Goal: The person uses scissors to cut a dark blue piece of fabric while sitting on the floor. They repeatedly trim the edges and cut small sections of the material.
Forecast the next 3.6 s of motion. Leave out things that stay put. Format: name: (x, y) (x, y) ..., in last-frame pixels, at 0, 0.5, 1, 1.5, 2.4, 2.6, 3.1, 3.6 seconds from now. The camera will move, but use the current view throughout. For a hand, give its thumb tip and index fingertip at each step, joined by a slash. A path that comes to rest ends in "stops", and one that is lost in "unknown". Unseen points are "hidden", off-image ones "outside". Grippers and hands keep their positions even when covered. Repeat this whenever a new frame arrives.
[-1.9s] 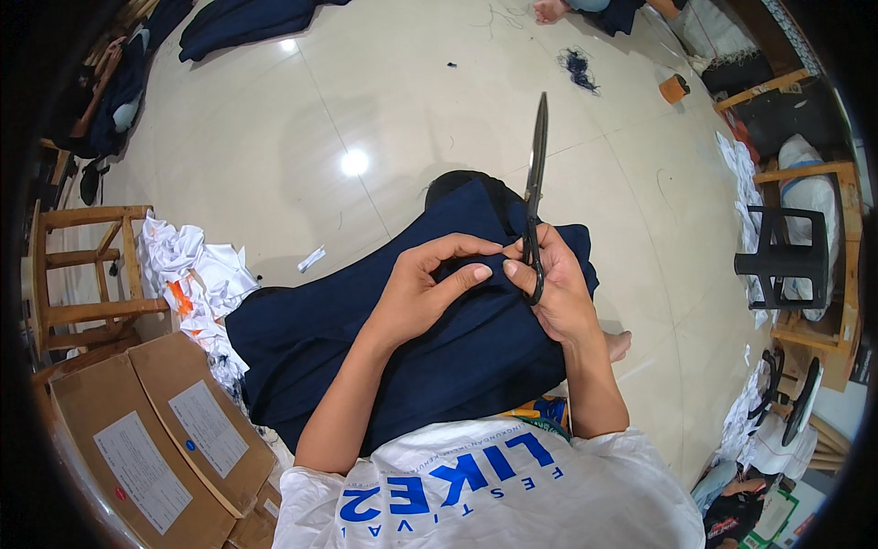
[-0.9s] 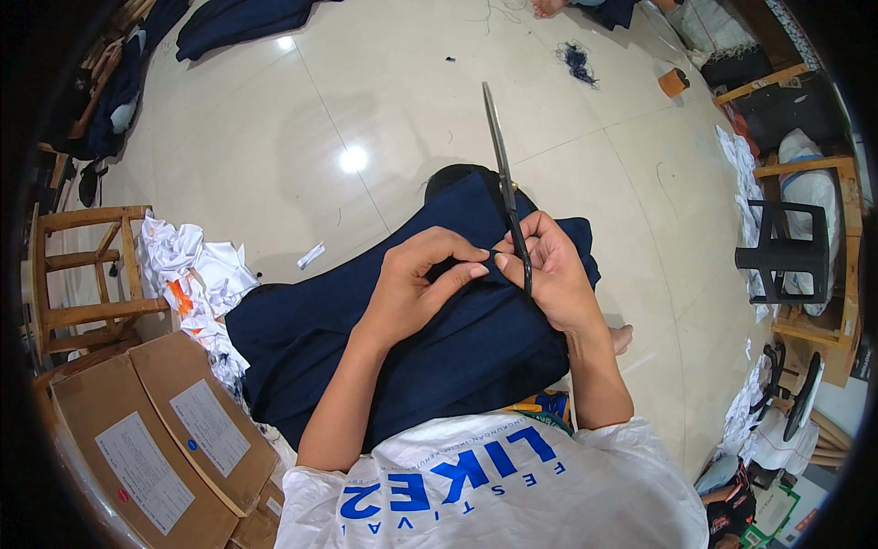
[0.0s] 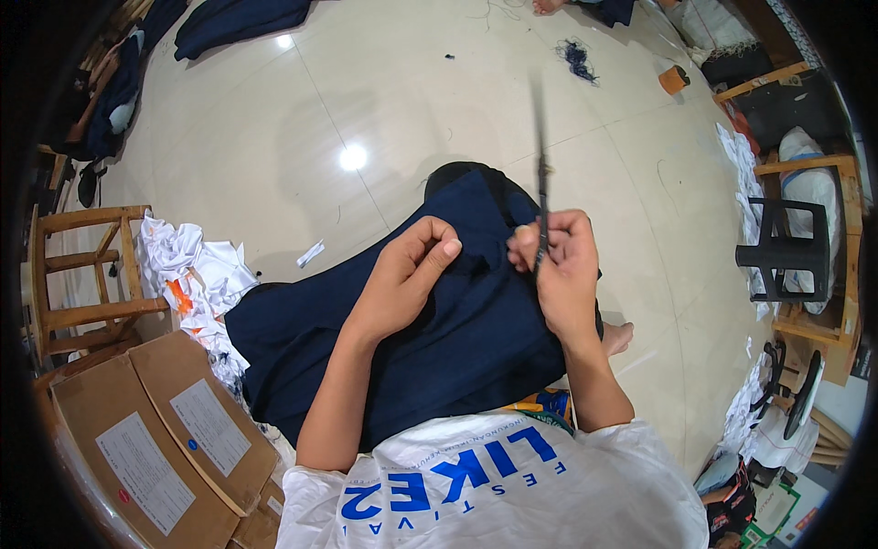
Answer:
black tailor scissors: (543, 176) (492, 333) (491, 327) (496, 322) (545, 233) (535, 213) (533, 262) (487, 327)
left hand: (458, 242)/(454, 258) (450, 226)/(446, 242) (450, 227)/(448, 241) (455, 238)/(455, 243) (463, 226)/(459, 230) (457, 223)/(452, 227) (447, 217)/(447, 226) (447, 219)/(443, 229)
right hand: (518, 234)/(540, 228) (501, 387)/(506, 388) (493, 378)/(506, 384) (492, 374)/(508, 379) (510, 296)/(540, 292) (505, 261)/(534, 261) (515, 317)/(531, 321) (494, 378)/(503, 385)

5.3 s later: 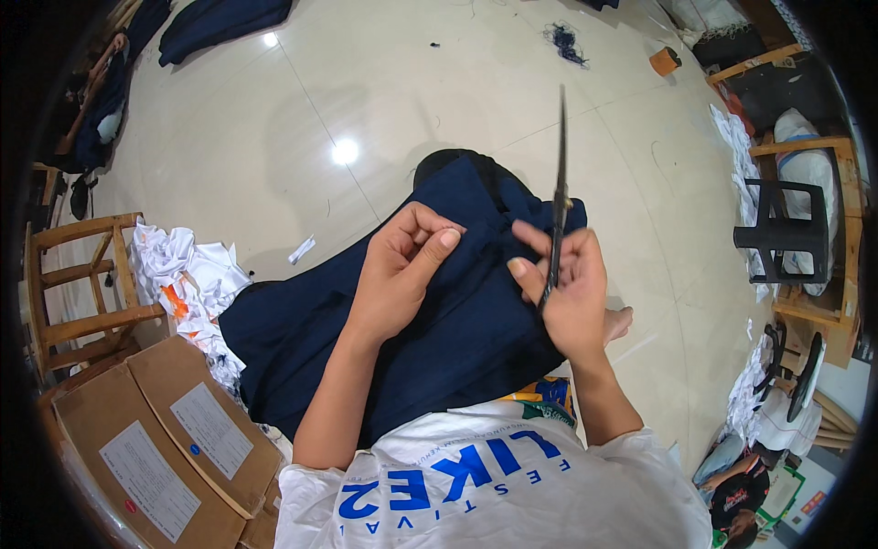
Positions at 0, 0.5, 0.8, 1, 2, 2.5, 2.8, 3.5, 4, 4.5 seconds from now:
black tailor scissors: (560, 206) (532, 185) (524, 213) (509, 241) (486, 336) (486, 328) (489, 324) (450, 138) (490, 133) (460, 179)
dark blue fabric garment: (421, 325) (425, 335) (452, 335) (448, 332) (432, 321) (434, 319) (436, 322) (392, 326) (412, 316) (420, 324)
left hand: (452, 229)/(452, 234) (473, 253)/(466, 251) (462, 261)/(457, 260) (450, 245)/(445, 246) (424, 239)/(415, 239) (428, 247)/(419, 247) (429, 247)/(421, 246) (209, 380)/(193, 373) (432, 175)/(417, 186) (435, 258)/(445, 249)
right hand: (515, 264)/(553, 255) (504, 263)/(544, 225) (508, 271)/(546, 241) (492, 264)/(532, 250) (513, 384)/(514, 391) (498, 377)/(511, 380) (501, 380)/(516, 377) (450, 190)/(485, 175) (475, 179)/(501, 176) (459, 231)/(487, 217)

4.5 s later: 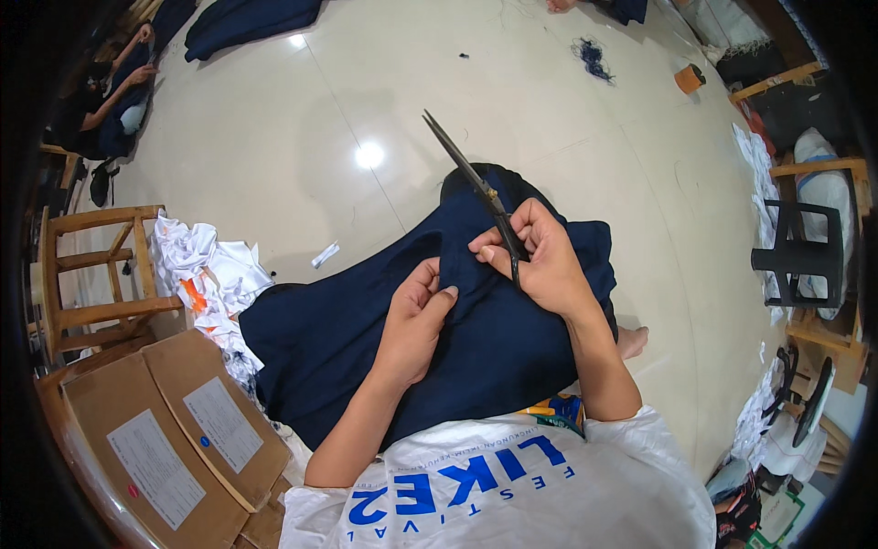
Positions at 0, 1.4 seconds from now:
black tailor scissors: (488, 196) (485, 253)
left hand: (461, 273)/(470, 265) (458, 273)/(469, 284)
right hand: (485, 247)/(513, 235) (474, 274)/(512, 264)

